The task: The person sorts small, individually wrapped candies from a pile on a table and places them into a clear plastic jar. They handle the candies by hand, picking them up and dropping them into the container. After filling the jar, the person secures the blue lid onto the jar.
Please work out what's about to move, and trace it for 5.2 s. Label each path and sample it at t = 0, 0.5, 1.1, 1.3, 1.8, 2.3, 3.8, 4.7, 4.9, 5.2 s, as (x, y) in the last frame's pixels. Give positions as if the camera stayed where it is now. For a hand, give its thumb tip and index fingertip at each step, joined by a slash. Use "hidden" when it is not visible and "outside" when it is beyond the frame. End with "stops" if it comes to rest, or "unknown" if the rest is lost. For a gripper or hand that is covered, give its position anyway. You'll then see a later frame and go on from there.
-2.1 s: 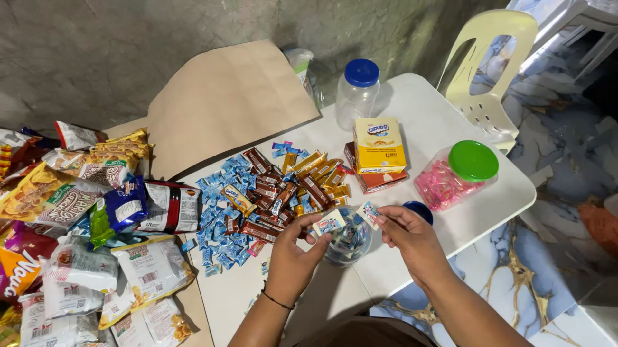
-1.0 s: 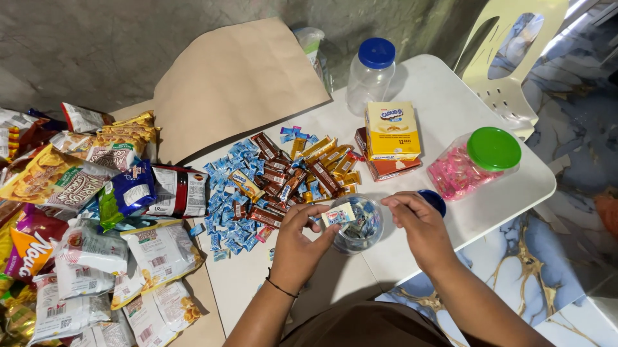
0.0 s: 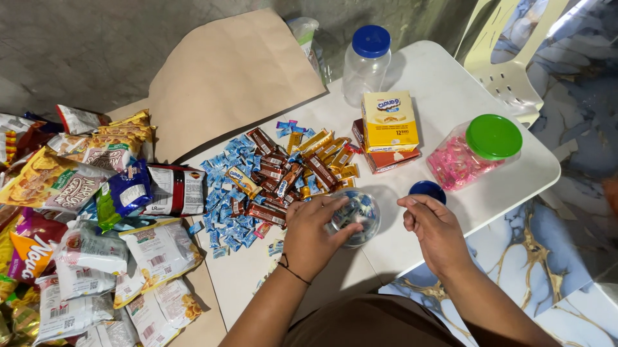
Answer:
white and blue wrapped candy: hidden hidden hidden hidden (241, 309) (219, 284) (327, 210) (327, 217) (330, 219) (333, 219)
white and blue wrapped candy: hidden hidden hidden hidden (249, 296) (249, 257) (369, 197) hidden hidden hidden
left hand: (360, 231)/(347, 201) (307, 211)/(308, 203) (243, 311)/(239, 306) (247, 331)/(243, 308) (244, 321)/(237, 305) (225, 296)/(215, 281) (330, 226)/(320, 205) (328, 233)/(317, 211) (331, 234)/(320, 212) (332, 235)/(323, 213)
right hand: (412, 203)/(402, 203) (412, 204)/(402, 204) (251, 299)/(248, 296) (255, 308)/(241, 308) (255, 300)/(253, 294) (251, 254)/(248, 253) (368, 208)/(371, 198) (367, 209)/(365, 203) (378, 205)/(375, 200) (382, 209)/(378, 205)

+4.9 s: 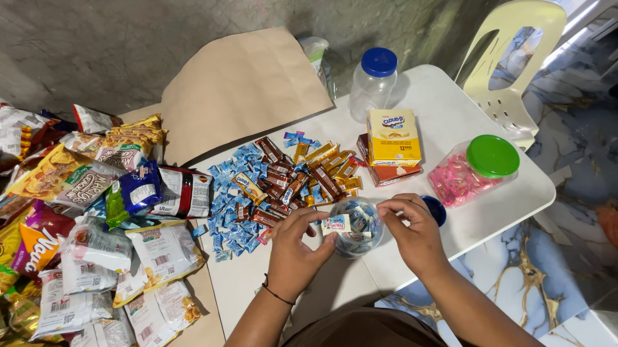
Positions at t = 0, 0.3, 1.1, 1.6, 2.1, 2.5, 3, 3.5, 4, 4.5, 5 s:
white and blue wrapped candy: hidden hidden hidden hidden hidden hidden (245, 328) (222, 286) (314, 229) (338, 220) (331, 227)
white and blue wrapped candy: hidden hidden hidden hidden hidden hidden (250, 302) (250, 253) (343, 214) (377, 213) (366, 215)
left hand: (336, 239)/(327, 218) (338, 240)/(330, 218) (351, 232)/(344, 229) (326, 216)/(320, 216) (244, 268)/(245, 254) (255, 330)/(243, 319) (250, 337)/(240, 327) (232, 296)/(215, 282) (316, 243)/(309, 221) (340, 234)/(337, 211) (327, 235)/(328, 220)
right hand: (383, 213)/(380, 209) (386, 218)/(383, 213) (401, 226)/(398, 223) (406, 226)/(402, 222) (305, 266)/(303, 257) (250, 304)/(245, 298) (260, 307)/(249, 296) (254, 265)/(252, 248) (344, 223)/(343, 206) (375, 225)/(379, 207) (366, 225)/(369, 209)

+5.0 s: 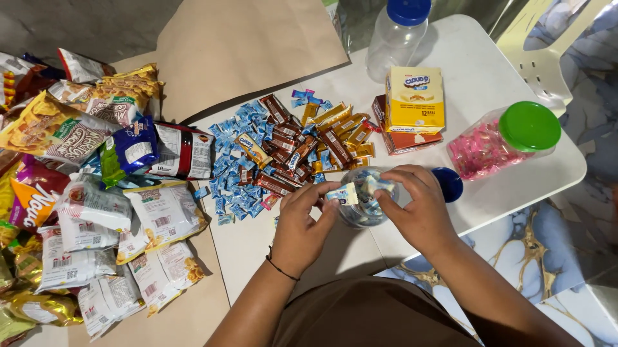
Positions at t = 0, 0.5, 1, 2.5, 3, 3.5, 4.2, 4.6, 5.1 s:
white and blue wrapped candy: (342, 196) (363, 197) (372, 195) hidden hidden hidden hidden hidden hidden
white and blue wrapped candy: hidden hidden hidden hidden (256, 293) (252, 288) (257, 221) (305, 200) (346, 196)
white and blue wrapped candy: hidden hidden hidden hidden (269, 269) (272, 267) (292, 196) (355, 178) hidden
left hand: (337, 205)/(340, 188) (357, 206)/(348, 184) (359, 203)/(357, 187) (276, 294)/(256, 292) (260, 304)/(252, 293) (257, 298)/(247, 288) (269, 228)/(255, 212) (314, 208)/(303, 191) (353, 205)/(344, 186)
right hand: (379, 195)/(384, 178) (381, 202)/(382, 199) (387, 196)/(386, 199) (277, 284)/(266, 274) (277, 272)/(269, 264) (275, 272)/(271, 262) (295, 207)/(294, 191) (352, 187)/(355, 172) (393, 184)/(394, 171)

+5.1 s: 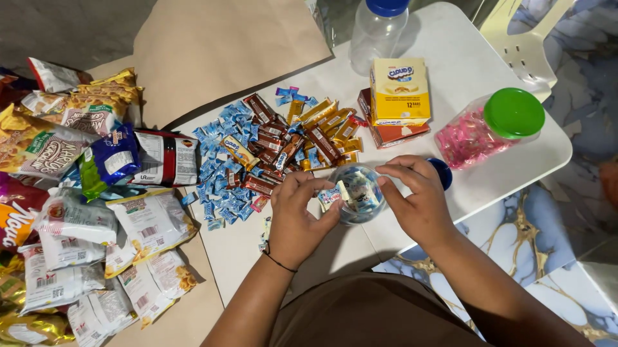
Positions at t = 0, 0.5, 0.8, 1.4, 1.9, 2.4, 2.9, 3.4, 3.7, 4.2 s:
white and blue wrapped candy: (332, 197) (332, 197) (345, 193) hidden hidden hidden hidden hidden hidden hidden
white and blue wrapped candy: hidden hidden hidden hidden hidden hidden (237, 289) (220, 289) (227, 283) (247, 274)
white and blue wrapped candy: hidden hidden hidden hidden hidden hidden (246, 265) (236, 258) (240, 253) (254, 247)
left hand: (340, 206)/(330, 187) (340, 208)/(331, 189) (353, 204)/(344, 185) (352, 193)/(354, 186) (283, 201)/(278, 198) (249, 285)/(234, 288) (243, 301)/(230, 298) (224, 299)/(213, 292) (230, 291)/(220, 284) (240, 286)/(237, 281)
right hand: (379, 182)/(379, 169) (387, 183)/(385, 173) (390, 187)/(389, 179) (398, 190)/(396, 182) (353, 211)/(354, 201) (250, 272)/(244, 264) (252, 268)/(249, 260) (239, 264)/(236, 253) (242, 260)/(238, 247) (253, 258)/(251, 245)

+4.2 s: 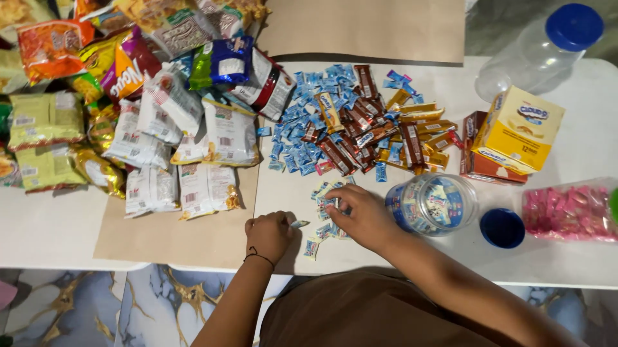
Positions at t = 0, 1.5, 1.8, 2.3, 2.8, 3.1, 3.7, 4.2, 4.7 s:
white and blue wrapped candy: (299, 224) (437, 195) (450, 209) (469, 206) hidden hidden hidden hidden hidden
white and blue wrapped candy: (312, 248) (312, 248) (312, 248) (312, 248) (312, 248) (312, 248) (309, 249) (307, 250) (296, 211)
white and blue wrapped candy: hidden hidden hidden hidden hidden hidden (324, 236) (313, 230) (306, 205)
left hand: (289, 230)/(287, 225) (416, 192)/(424, 185) (434, 207)/(438, 199) (457, 201)/(458, 193) (408, 167)/(406, 160) (358, 169)/(360, 167) (321, 261)/(304, 244) (298, 263)/(292, 252) (290, 226)/(282, 210)
right hand: (327, 211)/(328, 199) (473, 207)/(471, 196) (468, 209)/(468, 209) (483, 208)/(486, 208) (496, 214)/(500, 200) (476, 222)/(480, 208) (326, 244)/(321, 231) (316, 236)/(312, 225) (307, 216)/(307, 200)

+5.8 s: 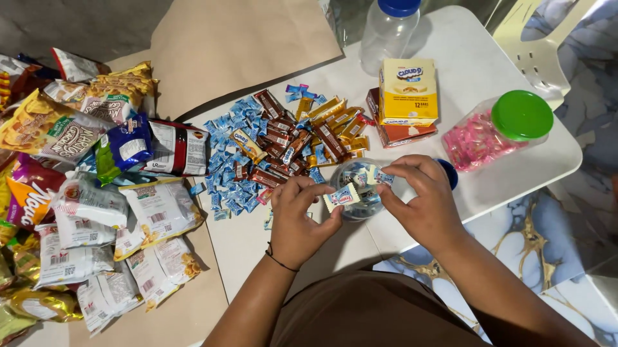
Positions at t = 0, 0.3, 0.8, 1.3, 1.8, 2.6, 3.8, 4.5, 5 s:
white and blue wrapped candy: hidden hidden hidden hidden hidden hidden (255, 205) (342, 184) (349, 188)
white and blue wrapped candy: hidden hidden hidden hidden hidden (299, 224) (273, 189) (375, 170) (394, 172)
left hand: (340, 212)/(331, 192) (338, 211)/(331, 192) (343, 204)/(336, 186) (365, 203)/(360, 182) (318, 188)/(309, 165) (284, 240)/(278, 210) (253, 217)/(244, 225) (334, 198)/(325, 191) (342, 200)/(340, 190)
right hand: (380, 190)/(387, 170) (379, 188)/(382, 169) (398, 187)/(397, 173) (406, 192)/(405, 179) (376, 218)/(374, 207) (306, 236)/(299, 220) (272, 200)/(277, 184) (377, 185)/(382, 163) (399, 183)/(398, 164)

